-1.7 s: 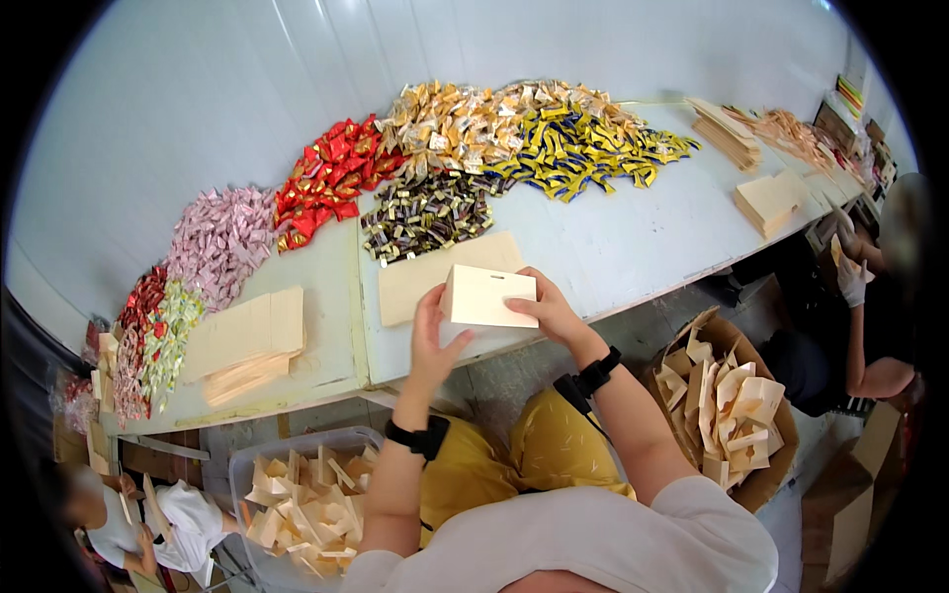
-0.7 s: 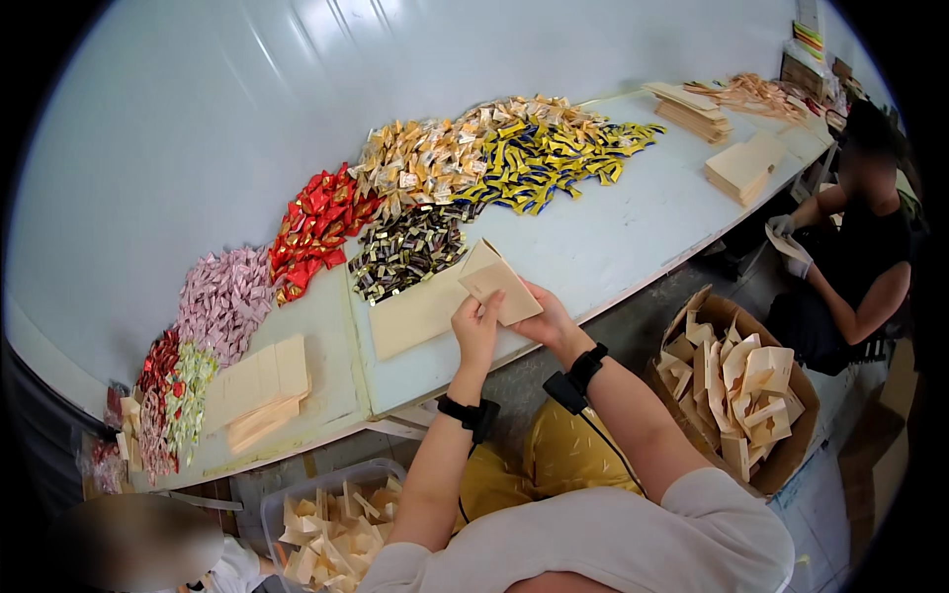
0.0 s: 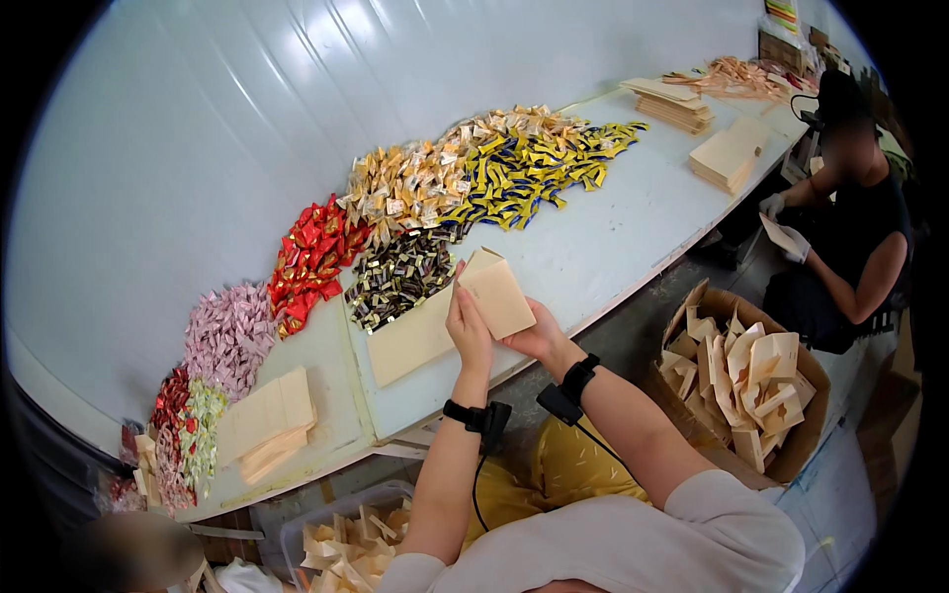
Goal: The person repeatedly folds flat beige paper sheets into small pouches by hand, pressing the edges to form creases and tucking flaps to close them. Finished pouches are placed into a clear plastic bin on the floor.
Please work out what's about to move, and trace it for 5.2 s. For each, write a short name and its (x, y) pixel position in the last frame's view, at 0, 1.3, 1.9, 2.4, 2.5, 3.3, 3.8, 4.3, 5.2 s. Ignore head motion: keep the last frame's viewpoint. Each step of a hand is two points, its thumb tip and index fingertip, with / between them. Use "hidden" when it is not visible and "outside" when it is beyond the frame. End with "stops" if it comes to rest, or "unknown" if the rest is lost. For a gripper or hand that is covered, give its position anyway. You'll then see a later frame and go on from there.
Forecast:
folded beige paper pouch: (497, 294) (479, 320) (467, 338) (356, 502) (352, 544) hidden hidden hidden hidden
beige paper sheet: (415, 335) (415, 335) (415, 335) (415, 335) (415, 335) (415, 335) (430, 332) (418, 344) (501, 466)
left hand: (462, 295)/(470, 282) (456, 311)/(443, 296) (444, 346)/(441, 340) (352, 523)/(337, 514) (353, 561)/(339, 558) (387, 442)/(378, 429) (444, 353)/(446, 341) (386, 393)/(382, 376) (474, 434)/(473, 423)
right hand: (512, 294)/(488, 289) (494, 306)/(496, 299) (486, 312)/(475, 299) (491, 316)/(483, 317) (496, 310)/(487, 312) (482, 324)/(478, 331) (484, 333)/(491, 344) (492, 315)/(492, 289) (526, 418)/(512, 420)

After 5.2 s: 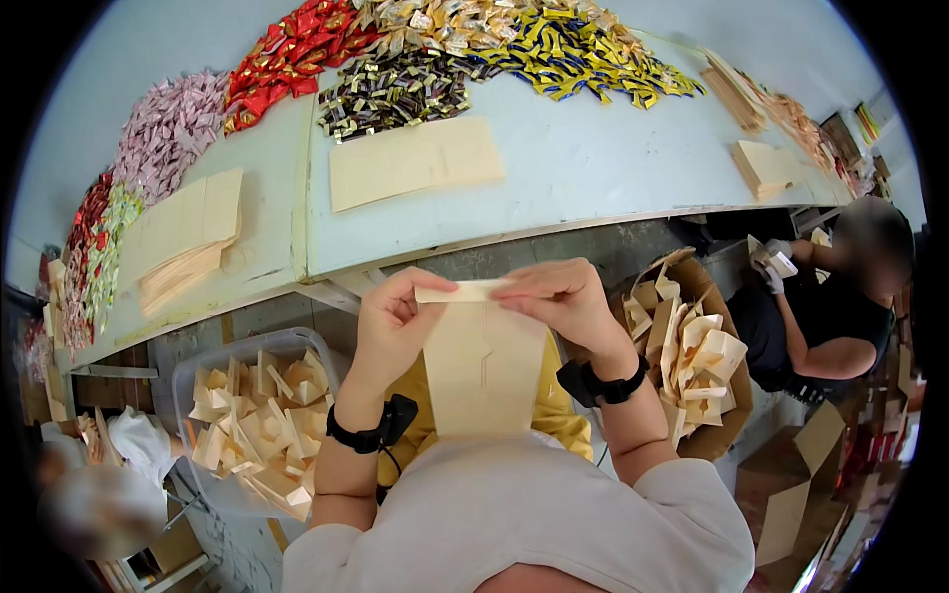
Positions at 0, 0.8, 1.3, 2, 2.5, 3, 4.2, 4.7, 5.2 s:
beige paper sheet: (483, 356) (497, 325) (496, 328) (461, 293) (472, 303) (507, 286) (484, 354) (454, 296) (460, 309)
left hand: (445, 301)/(449, 286) (483, 310)/(484, 296) (489, 309)/(482, 300) (492, 352)/(496, 348) (398, 293)/(391, 276) (407, 294)/(368, 254) (484, 319)/(481, 313) (493, 347)/(499, 336) (415, 291)/(408, 282)
right hand: (513, 300)/(500, 298) (523, 306)/(521, 291) (517, 314)/(517, 298) (529, 324)/(524, 310) (581, 298)/(570, 302) (579, 284)/(572, 254) (522, 314)/(525, 303) (523, 326)/(517, 303) (572, 292)/(574, 281)

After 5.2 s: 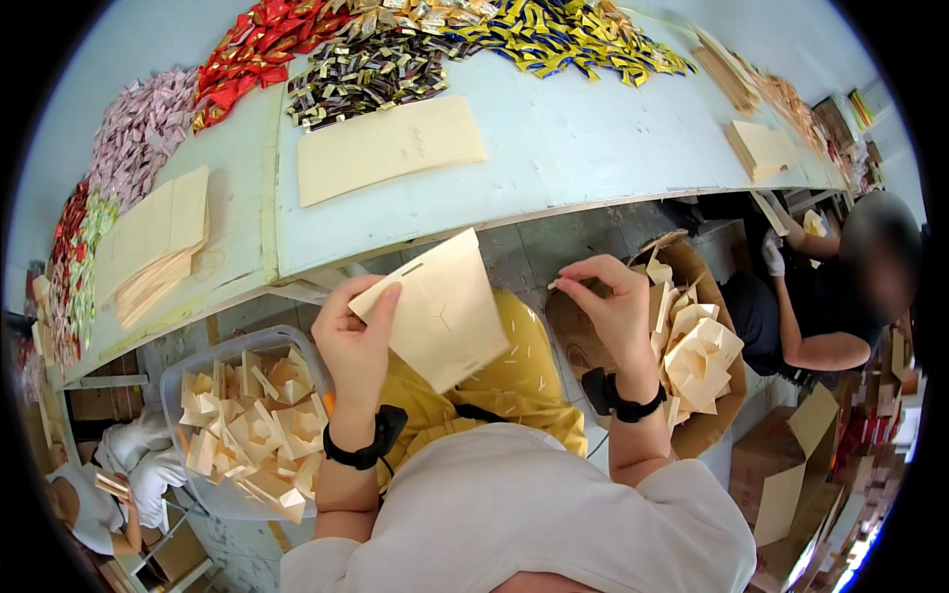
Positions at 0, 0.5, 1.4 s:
beige paper sheet: (440, 311) (470, 343) (480, 285)
left hand: (392, 289)/(384, 280) (440, 312)/(440, 303) (418, 295)/(422, 255)
right hand: (563, 285)/(565, 273) (503, 298)/(497, 274) (504, 296)/(507, 231)

